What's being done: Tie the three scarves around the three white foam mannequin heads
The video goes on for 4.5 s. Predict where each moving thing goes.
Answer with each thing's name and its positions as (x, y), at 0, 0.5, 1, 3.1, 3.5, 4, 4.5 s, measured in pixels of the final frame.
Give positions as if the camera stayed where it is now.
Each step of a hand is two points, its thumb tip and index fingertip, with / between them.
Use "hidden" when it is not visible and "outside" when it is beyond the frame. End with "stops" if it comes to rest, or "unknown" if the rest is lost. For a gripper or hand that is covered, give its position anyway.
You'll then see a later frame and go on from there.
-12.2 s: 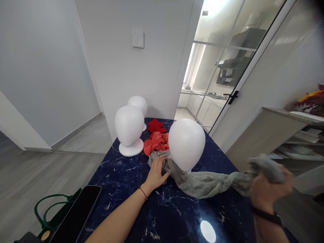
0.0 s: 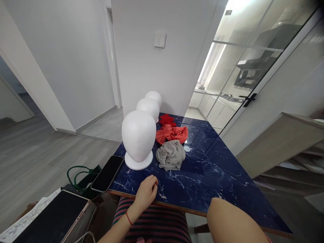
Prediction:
gray scarf: (171, 155) (171, 155) (171, 155) (180, 157) (179, 159) (176, 161) (175, 159)
left hand: (154, 184)/(157, 188) (149, 193)/(150, 200) (119, 222)/(123, 233) (158, 145)/(160, 146) (162, 150)/(163, 144) (170, 160)/(170, 151) (165, 146)/(167, 146)

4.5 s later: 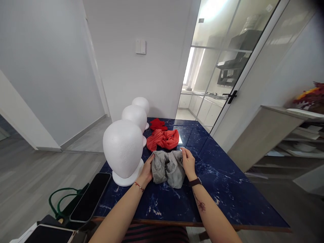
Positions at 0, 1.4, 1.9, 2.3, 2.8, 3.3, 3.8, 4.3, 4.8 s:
gray scarf: (168, 167) (190, 160) (185, 156) (188, 156) (189, 159) (185, 162) (185, 162) (191, 161) (206, 159)
white foam mannequin head: (124, 151) (124, 151) (124, 151) (124, 151) (124, 151) (124, 151) (123, 152) (124, 151) (164, 144)
left hand: (156, 154)/(158, 153) (156, 154)/(156, 152) (160, 162)/(161, 157) (150, 158)/(151, 152) (157, 167)/(161, 158) (158, 186)/(166, 177) (132, 177)/(112, 163) (134, 170)/(123, 160) (164, 164)/(158, 154)
right hand: (183, 151)/(180, 148) (174, 156)/(180, 145) (193, 153)/(192, 149) unknown

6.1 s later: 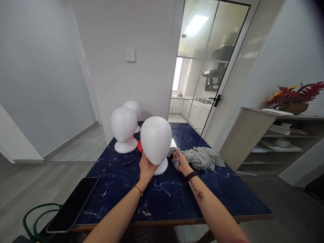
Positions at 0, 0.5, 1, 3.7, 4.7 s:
gray scarf: (197, 159) (198, 159) (201, 158) (172, 138) (176, 130)
left hand: (160, 162)/(147, 148) (154, 168)/(143, 157) (176, 186)/(186, 180) (116, 142)/(113, 149) (128, 130)/(131, 124)
right hand: (175, 150)/(176, 152) (176, 149)/(177, 152) (183, 147)/(182, 156) (222, 133)/(196, 135) (176, 117)/(177, 115)

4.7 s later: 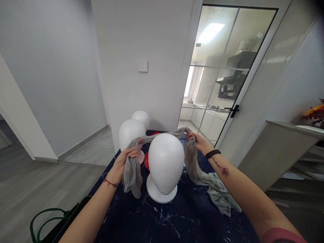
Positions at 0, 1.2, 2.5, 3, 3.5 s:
gray scarf: (189, 150) (193, 198) (195, 202) (180, 224) (246, 189)
left hand: (135, 147)/(139, 140) (154, 194)/(156, 195) (161, 222)/(168, 197) (166, 209)/(172, 203) (166, 207)/(170, 198)
right hand: (189, 133)/(190, 131) (173, 202)/(170, 199) (160, 207)/(162, 208) (183, 241)/outside (282, 178)/(300, 205)

